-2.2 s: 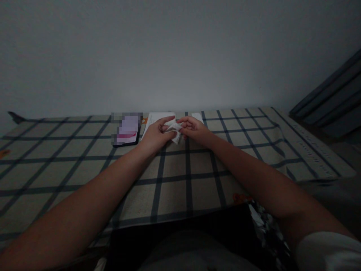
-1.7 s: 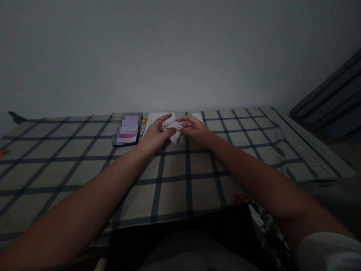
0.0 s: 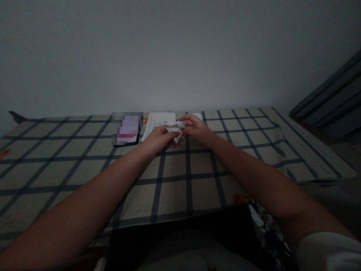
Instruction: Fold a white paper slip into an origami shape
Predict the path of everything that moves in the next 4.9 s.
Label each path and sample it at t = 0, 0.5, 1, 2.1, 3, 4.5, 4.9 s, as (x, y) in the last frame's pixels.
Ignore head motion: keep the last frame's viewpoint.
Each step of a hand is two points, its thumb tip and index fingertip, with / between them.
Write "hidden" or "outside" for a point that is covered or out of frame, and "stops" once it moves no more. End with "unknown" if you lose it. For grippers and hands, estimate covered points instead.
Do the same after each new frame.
white folded origami paper: (177, 129) (176, 129) (176, 127) (180, 124) (176, 135) stops
left hand: (181, 133)/(182, 135) (180, 134)/(181, 134) (182, 135)/(185, 137) (179, 130)/(179, 129) (178, 124)/(178, 125) (172, 119)/(172, 126) (179, 125)/(176, 128)
right hand: (181, 130)/(180, 121) (179, 130)/(179, 122) (180, 128)/(181, 121) (184, 126)/(184, 119) (176, 135)/(176, 129) (175, 134)/(179, 136) (177, 131)/(181, 135)

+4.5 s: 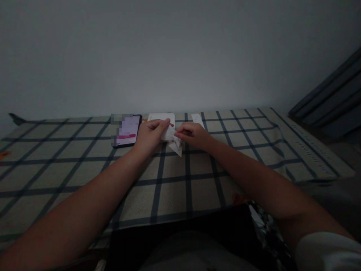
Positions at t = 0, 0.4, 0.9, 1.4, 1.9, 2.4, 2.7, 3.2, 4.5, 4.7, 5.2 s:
white folded origami paper: (174, 139) (176, 139) (176, 139) (177, 135) (176, 132) (177, 134) (177, 135) (173, 132) (174, 132) (173, 132) (175, 134)
left hand: (171, 120)/(172, 127) (178, 126)/(176, 129) (178, 126)/(175, 131) (177, 127)/(177, 127) (179, 132)/(178, 132) (178, 134)/(178, 133) (179, 133)/(178, 134) (177, 129)/(176, 128) (178, 130)/(177, 131) (178, 129)/(177, 132) (180, 133)/(179, 135)
right hand: (175, 135)/(178, 137) (177, 132)/(180, 136) (177, 132)/(179, 136) (178, 129)/(181, 133) (178, 128)/(181, 132) (178, 130)/(182, 133) (177, 130)/(182, 133) (179, 128)/(178, 126) (177, 130)/(182, 132) (178, 130)/(181, 131) (179, 128)/(181, 129)

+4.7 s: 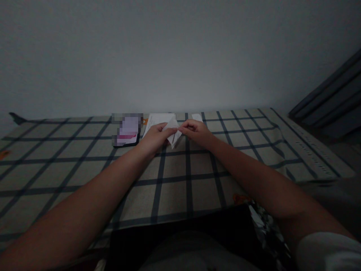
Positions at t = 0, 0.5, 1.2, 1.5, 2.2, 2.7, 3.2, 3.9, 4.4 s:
left hand: (178, 129)/(177, 132) (180, 133)/(180, 135) (181, 133)/(179, 136) (181, 135)/(180, 137) (178, 126)/(176, 128) (177, 126)/(176, 128) (180, 131)/(178, 125) (181, 135)/(176, 118) (182, 136)/(176, 118)

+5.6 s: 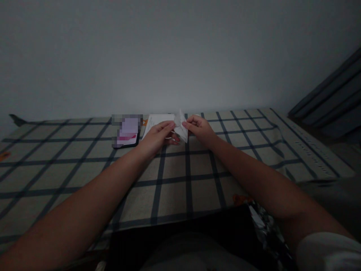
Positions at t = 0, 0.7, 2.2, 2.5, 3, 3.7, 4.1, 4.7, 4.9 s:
white folded origami paper: (180, 126) (179, 128) (180, 129) (179, 130) (179, 131) (179, 135) (179, 136) stops
right hand: (182, 123)/(187, 126) (180, 126)/(186, 128) (181, 125)/(186, 127) (180, 126)/(186, 128) (180, 127)/(185, 128) (179, 133)/(180, 133) (178, 136)/(180, 136) (178, 138)/(182, 138) (178, 139)/(180, 139)

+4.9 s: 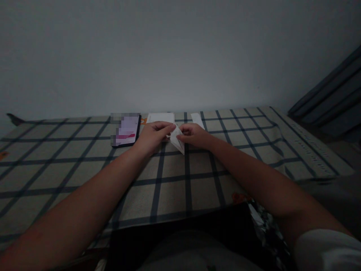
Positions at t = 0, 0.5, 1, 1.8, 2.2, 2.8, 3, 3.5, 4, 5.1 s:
white folded origami paper: (177, 138) (177, 138) (177, 138) (177, 138) (177, 138) (179, 128) stops
left hand: (178, 126)/(175, 128) (177, 125)/(174, 127) (175, 124)/(174, 126) (171, 126)/(171, 128) (172, 122)/(172, 125) (177, 126)/(175, 122) (179, 128)/(175, 123) stops
right hand: (177, 138)/(179, 138) (177, 138)/(180, 138) (177, 138)/(178, 138) (176, 138)/(180, 139) (177, 138)/(182, 139) (178, 128)/(180, 128) stops

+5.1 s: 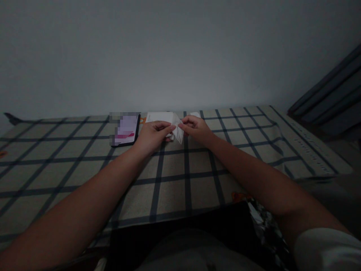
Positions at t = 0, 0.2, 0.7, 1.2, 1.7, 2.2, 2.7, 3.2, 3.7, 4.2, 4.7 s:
left hand: (179, 127)/(175, 128) (179, 127)/(174, 129) (179, 127)/(173, 129) (177, 124)/(176, 125) (178, 128)/(174, 127) (178, 129)/(175, 119) (179, 131)/(173, 115) (180, 132)/(174, 115) (180, 134)/(174, 115) (180, 135)/(175, 116) (181, 139)/(176, 114)

